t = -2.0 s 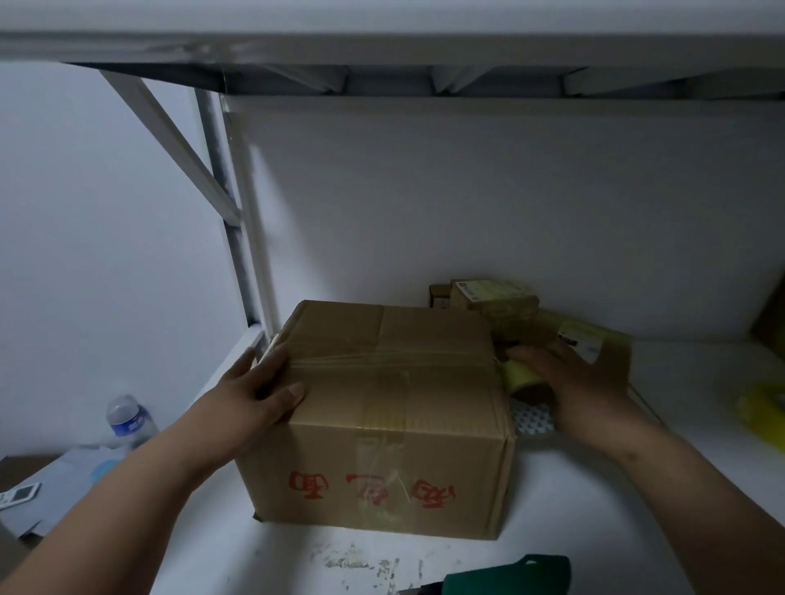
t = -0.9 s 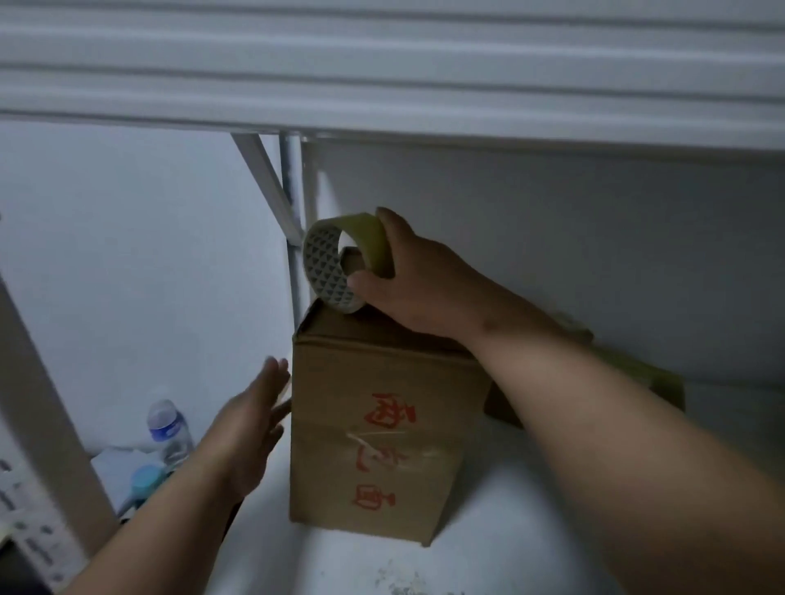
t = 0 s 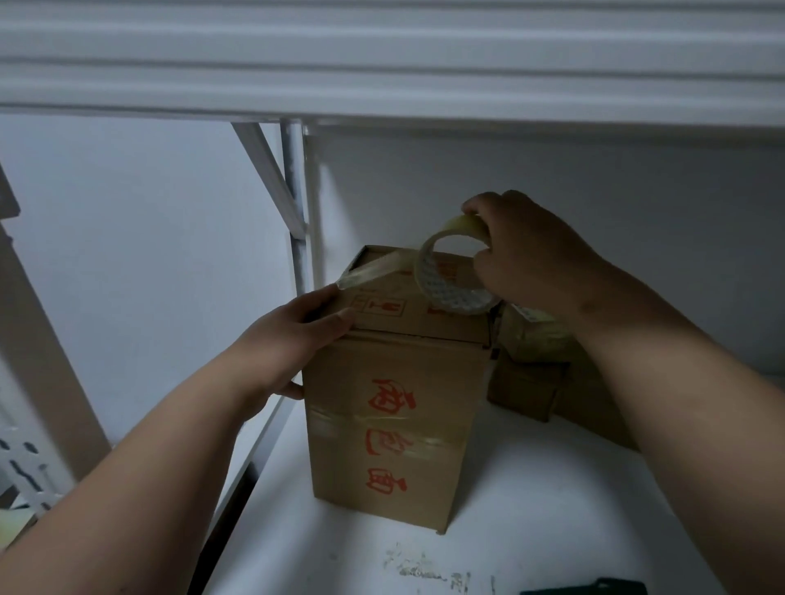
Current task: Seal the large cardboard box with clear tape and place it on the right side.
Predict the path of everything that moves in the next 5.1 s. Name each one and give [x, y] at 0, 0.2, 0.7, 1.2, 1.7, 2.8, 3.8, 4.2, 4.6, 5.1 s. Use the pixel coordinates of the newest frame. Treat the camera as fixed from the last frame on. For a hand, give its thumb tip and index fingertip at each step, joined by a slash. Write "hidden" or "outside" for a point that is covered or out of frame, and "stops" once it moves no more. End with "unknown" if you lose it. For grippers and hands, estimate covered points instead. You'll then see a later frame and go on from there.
large cardboard box with red characters: [395, 386] [399, 387] [399, 386] [396, 386] [419, 396] [416, 499] [423, 483] [426, 489] [429, 484] [443, 476]
roll of clear tape: [459, 265] [498, 274] [547, 340] [510, 351] [466, 299] [325, 394] [520, 382] [536, 386] [536, 387] [554, 379]
left hand: [346, 306]/[337, 279] [361, 308]/[344, 279] [339, 305]/[339, 279] [331, 298]/[329, 281] [282, 388]/[296, 359] [343, 456]/[313, 370] [325, 441]/[315, 368] [349, 458]/[353, 382] [409, 486]/[395, 393] [468, 474]/[421, 375]
right hand: [471, 255]/[461, 201] [524, 257]/[513, 214] [561, 331]/[544, 288] [510, 372]/[508, 315] [467, 296]/[445, 246] [343, 402]/[352, 367] [538, 373]/[488, 331] [571, 371]/[513, 318] [563, 368]/[506, 318] [539, 370]/[536, 324]

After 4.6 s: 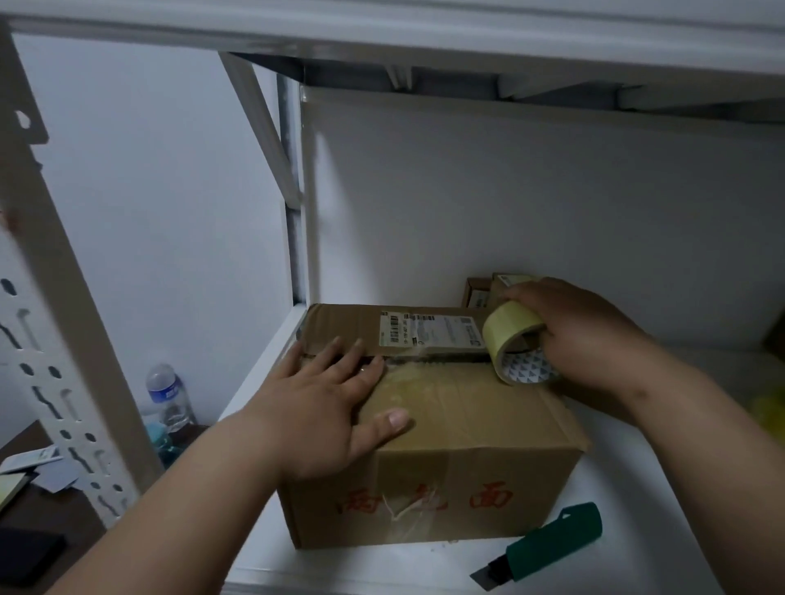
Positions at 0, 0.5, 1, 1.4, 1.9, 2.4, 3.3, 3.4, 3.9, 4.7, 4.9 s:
large cardboard box with red characters: [423, 423] [435, 420] [440, 415] [447, 417] [459, 417] [461, 418] [436, 418] [430, 417] [466, 380] [387, 378] [391, 377]
roll of clear tape: [521, 343] [539, 334] [559, 323] [557, 352] [564, 339] [555, 355] [563, 352] [560, 352] [445, 198] [415, 228] [490, 241]
left hand: [407, 418]/[391, 348] [459, 413]/[416, 334] [463, 432]/[417, 334] [465, 431]/[435, 343] [497, 412]/[443, 337] [490, 407]/[468, 342] [557, 395]/[510, 332] [552, 394]/[507, 330] [418, 263]/[415, 262] [325, 301]/[336, 260] [326, 303]/[342, 254]
right hand: [547, 325]/[496, 281] [526, 326]/[524, 284] [559, 312]/[529, 283] [562, 345]/[534, 301] [580, 325]/[547, 296] [555, 348]/[535, 331] [545, 384]/[544, 378] [549, 392]/[546, 387] [464, 204]/[485, 162] [402, 194]/[411, 183] [473, 232]/[469, 171]

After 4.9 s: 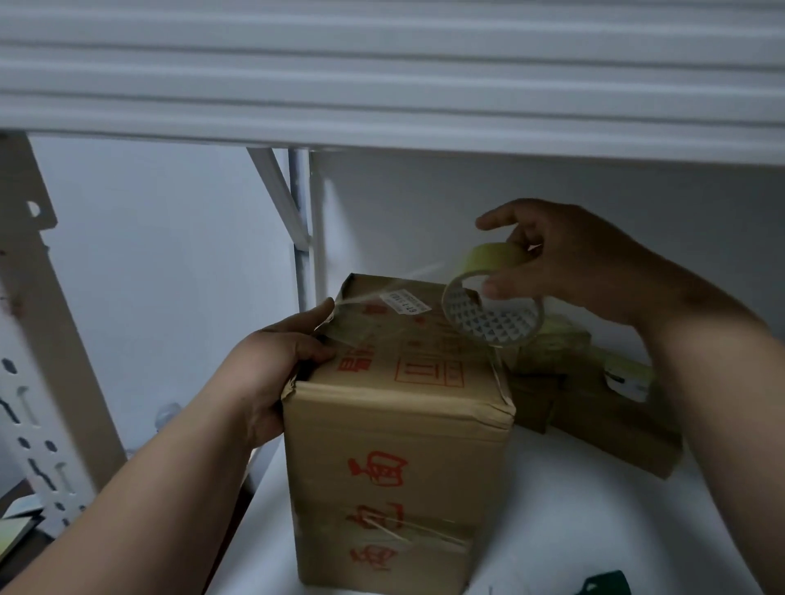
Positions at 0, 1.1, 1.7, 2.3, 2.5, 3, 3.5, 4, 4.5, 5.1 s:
large cardboard box with red characters: [395, 436] [402, 437] [408, 400] [401, 484] [409, 489] [405, 497] [408, 483] [410, 488] [416, 488] [400, 417]
roll of clear tape: [493, 296] [554, 408] [535, 332] [348, 357] [330, 385] [384, 386] [527, 356] [550, 398] [546, 413] [545, 313]
left hand: [328, 357]/[344, 306] [338, 355]/[356, 315] [323, 363]/[326, 309] [277, 440]/[274, 388] [340, 417]/[324, 374] [348, 436]/[289, 370] [342, 436]/[291, 372] [347, 439]/[350, 385] [417, 469]/[390, 390] [323, 393]/[301, 353]
right hand: [475, 288]/[470, 225] [586, 395]/[522, 339] [524, 368]/[528, 322] [363, 341]/[370, 292] [351, 376]/[349, 336] [406, 373]/[365, 326] [535, 344]/[518, 311] [574, 389]/[543, 351] [546, 433]/[543, 402] [535, 347]/[524, 320]

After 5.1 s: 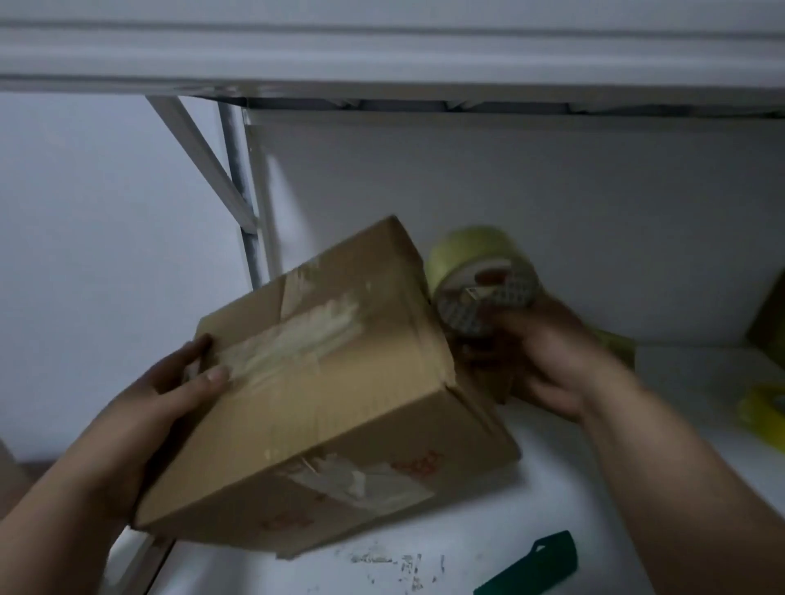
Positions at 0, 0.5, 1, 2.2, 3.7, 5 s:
large cardboard box with red characters: [331, 399] [319, 421] [299, 412] [284, 407] [341, 483] [373, 470]
roll of clear tape: [481, 282] [313, 230] [320, 252] [457, 334] [251, 354] [340, 357]
left hand: [239, 379]/[228, 340] [263, 271]/[283, 287] [219, 333]/[248, 288] [213, 325]/[247, 279] [255, 442]/[260, 370] [251, 446]/[263, 372]
right hand: [470, 318]/[463, 291] [325, 251]/[339, 211] [344, 237]/[327, 206] [473, 308]/[417, 287] [231, 336]/[236, 292] [303, 332]/[313, 318]

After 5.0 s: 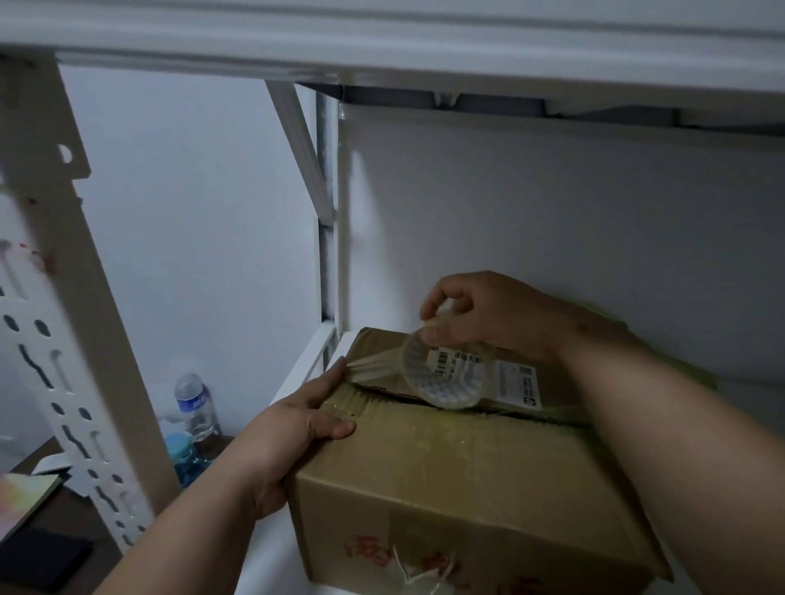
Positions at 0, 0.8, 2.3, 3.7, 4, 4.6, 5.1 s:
large cardboard box with red characters: [466, 478] [463, 484] [461, 499] [475, 505] [474, 504] [450, 490] [449, 490]
roll of clear tape: [448, 361] [471, 371] [685, 452] [659, 469] stops
left hand: [347, 437]/[355, 365] [423, 423]/[391, 346] [424, 423]/[411, 356] [579, 516]/[538, 407] [622, 512]/[571, 420] [383, 381]/[354, 355] [397, 384]/[357, 364]
right hand: [415, 331]/[419, 317] [475, 382]/[467, 338] [704, 473]/[615, 415] [638, 465]/[576, 427] [651, 485]/[593, 442] [644, 486]/[582, 433] [654, 463]/[580, 412]

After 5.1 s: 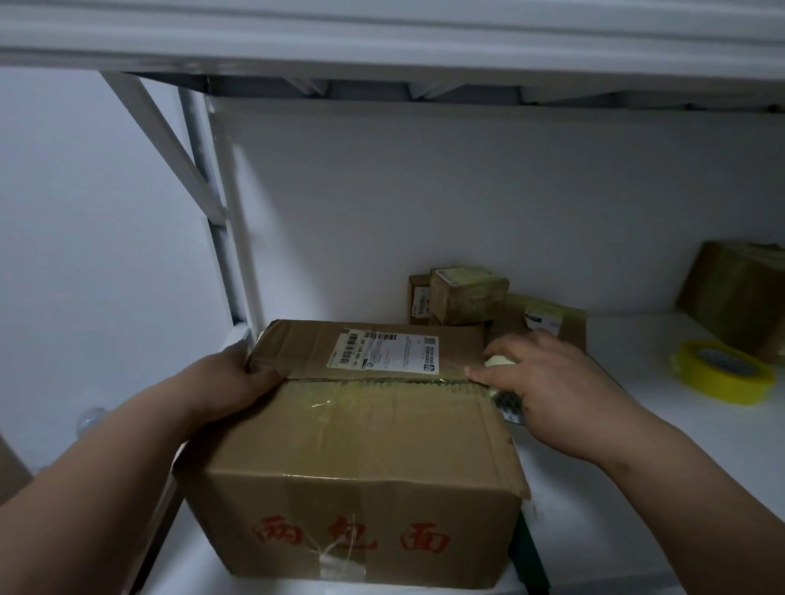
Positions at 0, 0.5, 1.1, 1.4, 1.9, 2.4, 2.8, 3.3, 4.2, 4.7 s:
large cardboard box with red characters: [358, 451] [365, 449] [364, 449] [360, 453] [344, 440] [315, 385] [308, 411] [286, 416] [283, 407] [287, 407]
roll of clear tape: [508, 388] [529, 380] [529, 380] [529, 380] [496, 341] [353, 199] [243, 239] [218, 253] [443, 246] [453, 322]
left hand: [293, 365]/[258, 354] [365, 411]/[350, 352] [356, 402]/[349, 353] [341, 416]/[337, 355] [296, 378]/[267, 345] [211, 358]/[223, 356] [227, 357]/[257, 374] [208, 330]/[213, 270] [199, 325]/[208, 276] [206, 325]/[221, 279]
right hand: [514, 385]/[456, 357] [379, 446]/[406, 368] [385, 437]/[430, 355] [393, 421]/[423, 360] [482, 376]/[491, 362] [351, 208]/[396, 199] [260, 245]/[294, 242] [250, 254]/[263, 246] [464, 216]/[390, 171] [487, 314]/[427, 274]

